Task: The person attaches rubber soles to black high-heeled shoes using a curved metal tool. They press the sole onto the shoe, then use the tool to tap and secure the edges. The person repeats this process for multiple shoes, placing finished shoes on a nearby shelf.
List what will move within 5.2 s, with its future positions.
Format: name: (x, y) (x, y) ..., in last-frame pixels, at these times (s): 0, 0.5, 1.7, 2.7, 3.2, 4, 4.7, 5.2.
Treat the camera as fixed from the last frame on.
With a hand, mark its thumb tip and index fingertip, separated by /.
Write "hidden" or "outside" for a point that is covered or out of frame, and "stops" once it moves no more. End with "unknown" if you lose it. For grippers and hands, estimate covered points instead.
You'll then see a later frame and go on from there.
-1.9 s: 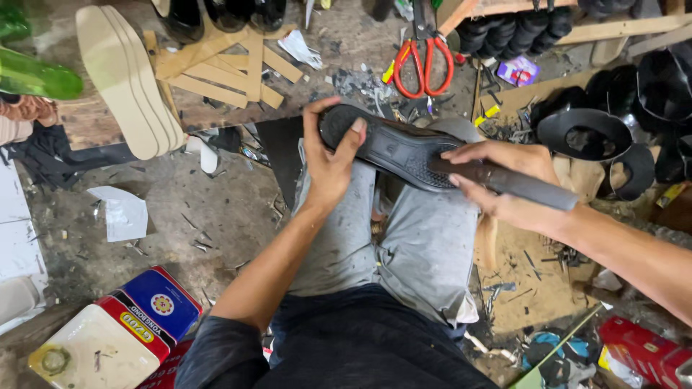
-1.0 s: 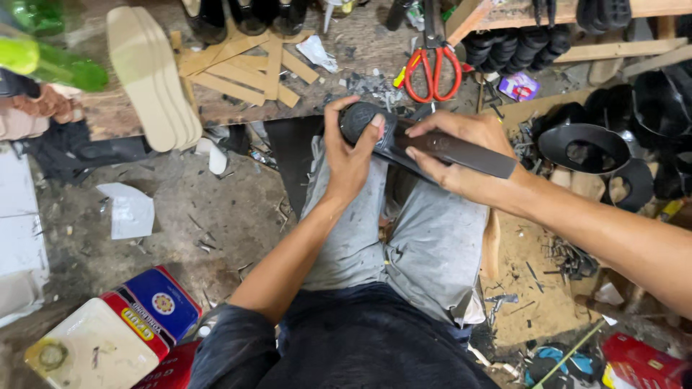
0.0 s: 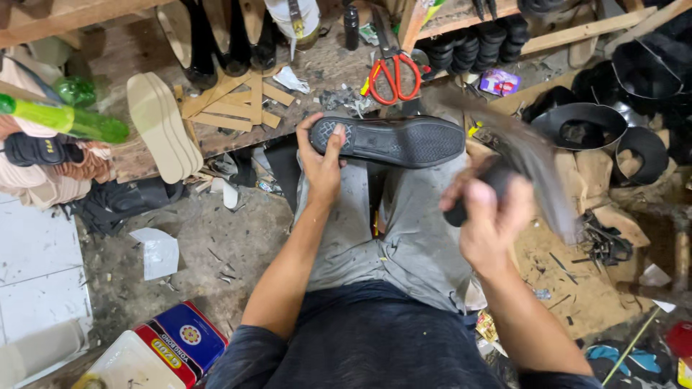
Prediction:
curved metal hammer with black handle: (514, 162) (561, 216) (497, 193) (396, 171) (398, 163) (484, 223) (449, 199) (412, 251)
left hand: (339, 130)/(321, 117) (335, 129)/(317, 116) (341, 130)/(322, 113) (328, 130)/(325, 115) (319, 130)/(324, 116) (319, 129)/(328, 116) (305, 132)/(326, 114) (348, 147)/(327, 125)
right hand: (466, 182)/(462, 170) (493, 187)/(486, 181) (453, 204)/(452, 204) (385, 182)/(392, 171) (384, 171)/(389, 152) (448, 221)/(413, 196) (405, 208)/(402, 195) (417, 249)/(419, 233)

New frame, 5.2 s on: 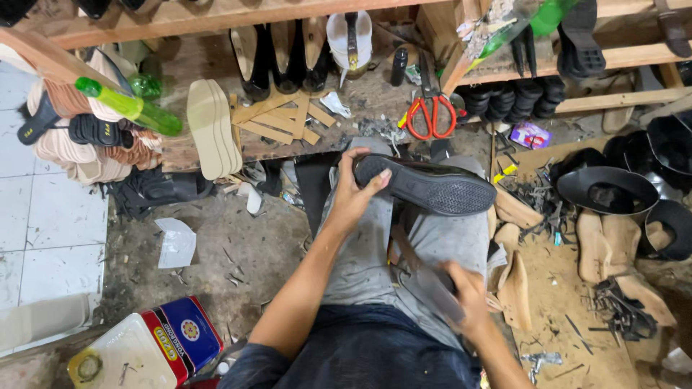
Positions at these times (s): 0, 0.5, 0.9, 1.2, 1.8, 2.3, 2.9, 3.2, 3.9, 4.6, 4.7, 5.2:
curved metal hammer with black handle: (432, 286) (453, 351) stops
black shoe with rubber sole on wooden last: (425, 186) (417, 183) (413, 193) (440, 186) (464, 191) (457, 193) (415, 227) (422, 231) (437, 244) (463, 248) (462, 241) (447, 215)
left hand: (384, 176)/(367, 153) (431, 222)/(413, 150) (428, 225)/(412, 157) (397, 213)/(376, 159) (357, 172)/(365, 150) (343, 164)/(359, 135) (366, 151)/(398, 150) (356, 140)/(398, 171) (448, 235)/(464, 201) (492, 274)/(503, 236) (492, 259)/(502, 224) (461, 233)/(465, 155)
right hand: (436, 285)/(440, 270) (480, 240)/(495, 218) (429, 231)/(443, 197) (452, 199)/(490, 153) (552, 215)/(536, 179) (517, 238)/(509, 188) (421, 286)/(454, 248) (419, 280)/(448, 260) (413, 285)/(452, 251) (417, 266)/(449, 233) (419, 262)/(451, 230) (420, 266)/(434, 240)

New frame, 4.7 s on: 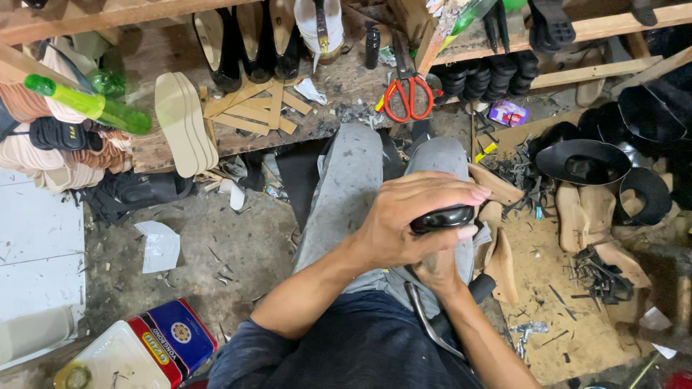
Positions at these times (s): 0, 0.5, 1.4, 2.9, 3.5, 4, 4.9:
curved metal hammer with black handle: (438, 326) (438, 326) (553, 250) (509, 209) (494, 204) (537, 244) (521, 196)
black shoe with rubber sole on wooden last: (441, 220) (426, 195) (391, 166) stops
left hand: (469, 234)/(475, 198) (438, 211)/(438, 133) (418, 196)/(449, 140) (408, 195)/(426, 132) (414, 195)/(425, 135) (409, 192)/(422, 138) (409, 190)/(424, 135)
right hand: (402, 245)/(432, 211) (403, 249)/(416, 222) (499, 263)/(498, 263) (469, 207)/(486, 194) (459, 214)/(464, 218) (484, 212)/(483, 216) (488, 214)/(492, 223)

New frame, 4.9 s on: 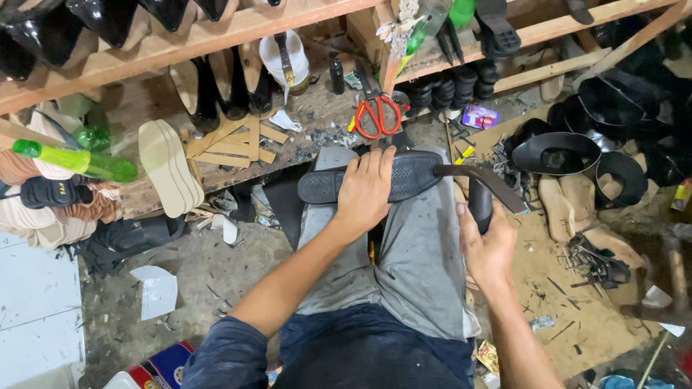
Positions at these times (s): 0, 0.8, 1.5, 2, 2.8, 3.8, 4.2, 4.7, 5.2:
curved metal hammer with black handle: (481, 189) (400, 288) stops
black shoe with rubber sole on wooden last: (370, 178) (424, 195) (399, 218) (387, 212) (167, 147) (155, 108) (162, 104) stops
left hand: (387, 199)/(391, 146) (426, 227)/(418, 141) (387, 166)/(391, 150) (344, 168)/(329, 139) (175, 155)/(172, 150) (162, 112)/(139, 97) (304, 201)/(299, 180) (337, 220)/(323, 194) (340, 215)/(327, 190)
right hand: (461, 211)/(467, 219) (436, 294)/(456, 261) (404, 273)/(430, 226) (409, 260)/(420, 223) (406, 232)/(405, 213) (405, 226)/(402, 216) (402, 228)/(399, 218) (409, 231)/(405, 221) (414, 231)/(409, 221)

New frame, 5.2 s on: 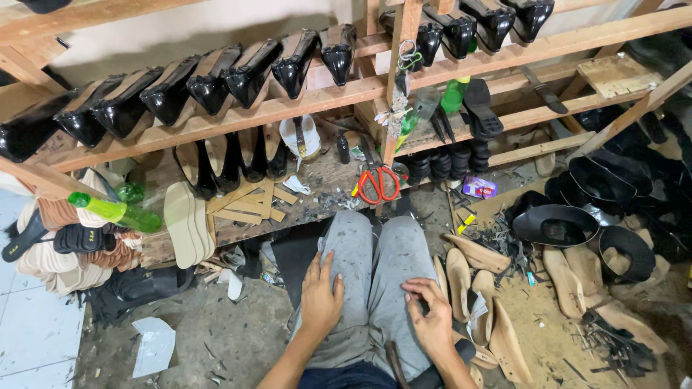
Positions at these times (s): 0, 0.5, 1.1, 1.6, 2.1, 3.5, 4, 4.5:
left hand: (339, 277)/(328, 251) (326, 277)/(314, 254) (322, 277)/(310, 255) (322, 272)/(310, 250) (120, 181)/(91, 164) unknown
right hand: (409, 296)/(405, 286) (394, 297)/(389, 288) (387, 289)/(381, 281) (390, 285)/(385, 277) (396, 280)/(392, 273) (397, 277)/(393, 270) stops

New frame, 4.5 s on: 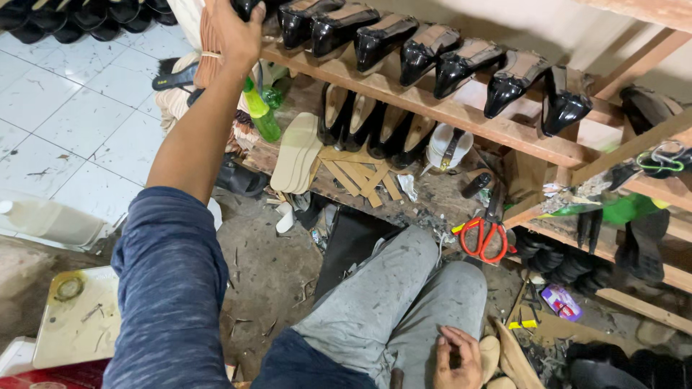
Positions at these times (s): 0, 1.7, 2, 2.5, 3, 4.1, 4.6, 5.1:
glossy black pointed shoe without sole: (251, 10) (259, 23) stops
glossy black pointed shoe without sole: (566, 100) hidden (595, 85) (582, 108) (573, 119) stops
black round-toed shoe without sole: outside outside outside outside outside outside (532, 337) (466, 268)
right hand: (444, 337)/(445, 328) (438, 357)/(440, 347) (439, 356)/(440, 347) (442, 361)/(442, 351) (621, 326)/(644, 310) outside outside (440, 365)/(463, 348)

